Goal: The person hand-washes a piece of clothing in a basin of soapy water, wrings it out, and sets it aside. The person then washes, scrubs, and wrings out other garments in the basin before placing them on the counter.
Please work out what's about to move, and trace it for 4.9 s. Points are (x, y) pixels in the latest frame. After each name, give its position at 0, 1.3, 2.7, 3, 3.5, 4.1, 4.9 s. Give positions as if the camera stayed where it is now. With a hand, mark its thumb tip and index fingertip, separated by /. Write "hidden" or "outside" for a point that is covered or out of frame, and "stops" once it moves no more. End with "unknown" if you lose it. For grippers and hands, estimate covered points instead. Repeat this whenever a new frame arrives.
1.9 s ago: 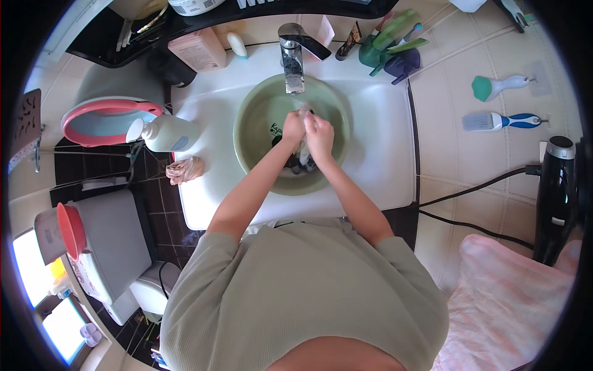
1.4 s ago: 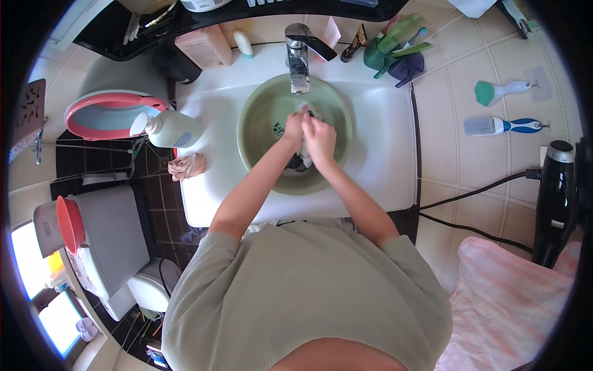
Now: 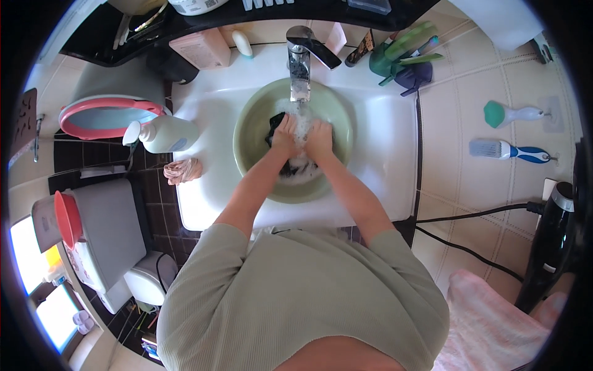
black and cream garment: (296, 147) (310, 155) (299, 150) (298, 148) (303, 139) (300, 142) (308, 143)
left hand: (299, 150)/(295, 125) (310, 114)/(314, 124) (301, 149)/(300, 122) (294, 137)/(293, 116) (296, 116)/(295, 110) (295, 110)/(307, 109) (300, 127)/(290, 115)
right hand: (305, 142)/(312, 130) (316, 115)/(314, 121) (310, 140)/(313, 125) (308, 140)/(314, 114) (316, 128)/(324, 120) (309, 122)/(315, 122) (326, 124)/(329, 121)

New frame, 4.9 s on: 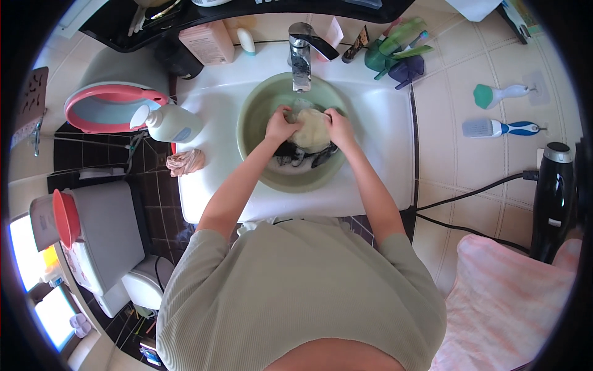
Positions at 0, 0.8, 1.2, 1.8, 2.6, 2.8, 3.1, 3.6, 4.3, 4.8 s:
black and cream garment: (308, 136) (317, 132) (309, 135) (292, 144) (309, 141) (306, 143) (307, 144) (314, 139) (307, 143) (299, 138)
left hand: (300, 121)/(290, 109) (308, 123)/(307, 114) (303, 111)/(304, 112) (301, 136)/(298, 121) (315, 109)/(308, 103) (316, 114)/(312, 109) (311, 112)/(310, 112) (313, 120)/(311, 120) (290, 142)/(289, 105) (297, 130)/(302, 118)
right hand: (325, 118)/(327, 115) (325, 110)/(326, 108) (320, 114)/(322, 111) (309, 126)/(314, 125) (320, 103)/(325, 108) (316, 107)/(319, 115) (315, 110)/(316, 115) (326, 108)/(327, 119) (320, 129)/(315, 131) (314, 136)/(320, 121)

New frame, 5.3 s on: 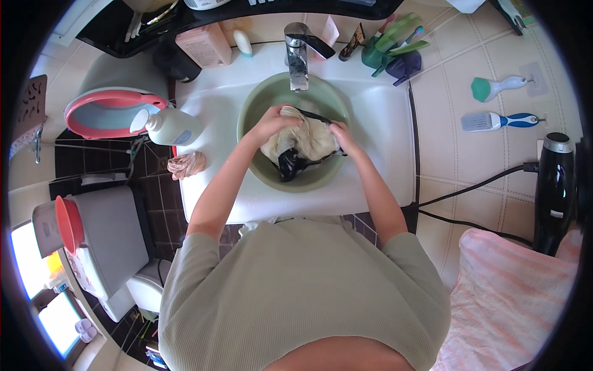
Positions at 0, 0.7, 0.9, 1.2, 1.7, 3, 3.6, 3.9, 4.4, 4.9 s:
black and cream garment: (299, 142) (300, 147) (302, 143) (297, 140) (303, 144) (303, 148) (287, 143) (290, 146) stops
left hand: (299, 122)/(298, 108) (301, 137)/(299, 126) (298, 120)/(289, 114) (297, 105)/(294, 110) (298, 107)/(296, 115) (292, 110)/(300, 113) (268, 123)/(263, 117) (279, 133)/(282, 117) (285, 123)/(275, 118) (292, 146)/(282, 121)
right hand: (326, 126)/(324, 125) (311, 134)/(314, 128) (316, 122)/(321, 120) (300, 115)/(309, 108) (302, 106)/(303, 111) (299, 109)/(302, 114) (302, 136)/(307, 124) (307, 125)/(303, 121) (298, 122)/(304, 113) (294, 138)/(302, 121)

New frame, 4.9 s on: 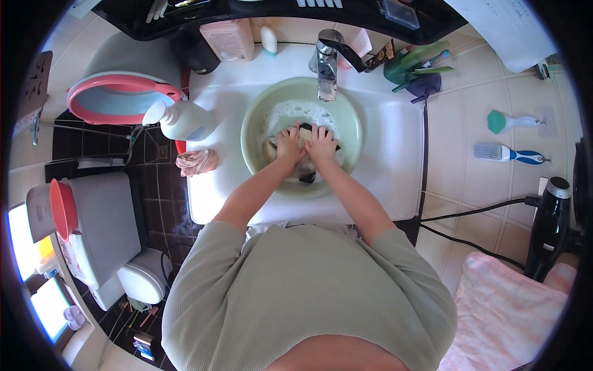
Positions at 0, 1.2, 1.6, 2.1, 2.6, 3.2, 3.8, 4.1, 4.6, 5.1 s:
black and cream garment: (304, 150) (289, 155) (289, 152) (295, 149) (289, 140) (289, 145) (291, 147) (292, 152) (300, 153) (299, 140)
left hand: (302, 149)/(294, 124) (288, 119)/(289, 120) (283, 111)/(293, 119) (281, 126)/(294, 129) (276, 130)/(266, 119) (277, 134)/(267, 128) (283, 117)/(277, 118) (289, 115)/(294, 124) (295, 122)/(301, 130) (275, 145)/(269, 129)
right hand: (305, 142)/(315, 125) (292, 123)/(297, 119) (285, 118)/(290, 115) (298, 125)/(307, 119) (292, 124)/(288, 108) (285, 131)/(288, 102) (288, 124)/(300, 119) (288, 122)/(294, 123) (296, 116)/(299, 118) (314, 128)/(314, 112)

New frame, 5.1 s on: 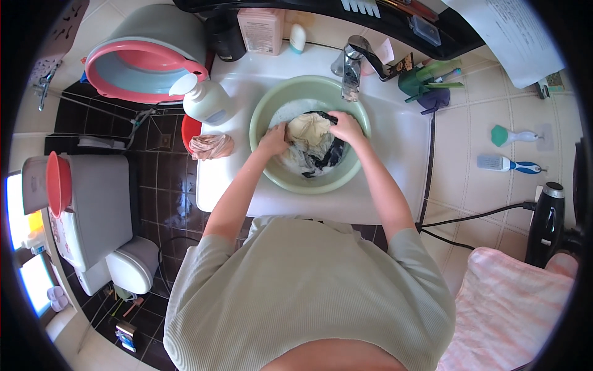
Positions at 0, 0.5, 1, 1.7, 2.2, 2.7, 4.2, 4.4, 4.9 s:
black and cream garment: (313, 139) (310, 134) (305, 140) (299, 131) (304, 143) (313, 141) (308, 149) stops
left hand: (289, 141)/(284, 125) (289, 128)/(277, 116) (287, 141)/(285, 127) (287, 109)/(285, 111) (299, 116)/(308, 120) (305, 117)/(307, 123) (311, 127)/(313, 120) (313, 148)/(311, 122) (311, 144)/(303, 125)
right hand: (330, 129)/(330, 113) (329, 113)/(335, 105) (306, 139)/(299, 127) (306, 112)/(312, 105) (305, 114)/(308, 116) (323, 112)/(330, 110) (329, 144)/(316, 118) (324, 145)/(310, 124) (316, 127)/(321, 125)

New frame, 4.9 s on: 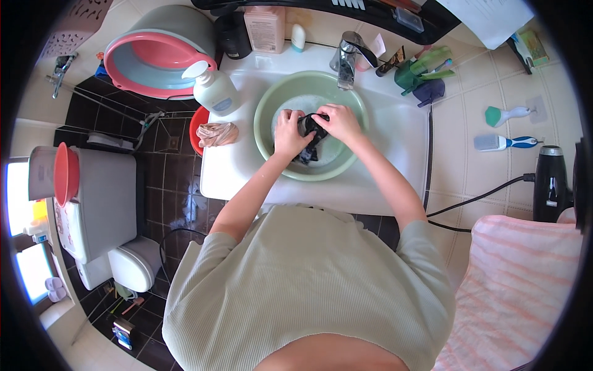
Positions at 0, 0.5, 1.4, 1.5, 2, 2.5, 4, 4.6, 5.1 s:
left hand: (311, 135)/(303, 116) (315, 137)/(310, 119) (298, 121)/(302, 123) (297, 118)/(301, 123) (292, 124)/(288, 128) (297, 113)/(298, 119) (295, 126)/(285, 119) (294, 119)/(290, 125) (305, 108)/(314, 118)
right hand: (315, 117)/(320, 115) (319, 122)/(322, 125) (329, 124)/(327, 123) (318, 120)/(319, 123) (303, 123)/(311, 122) (295, 112)/(300, 115) (307, 118)/(314, 111) (304, 117)/(311, 113) (309, 107)/(312, 109)

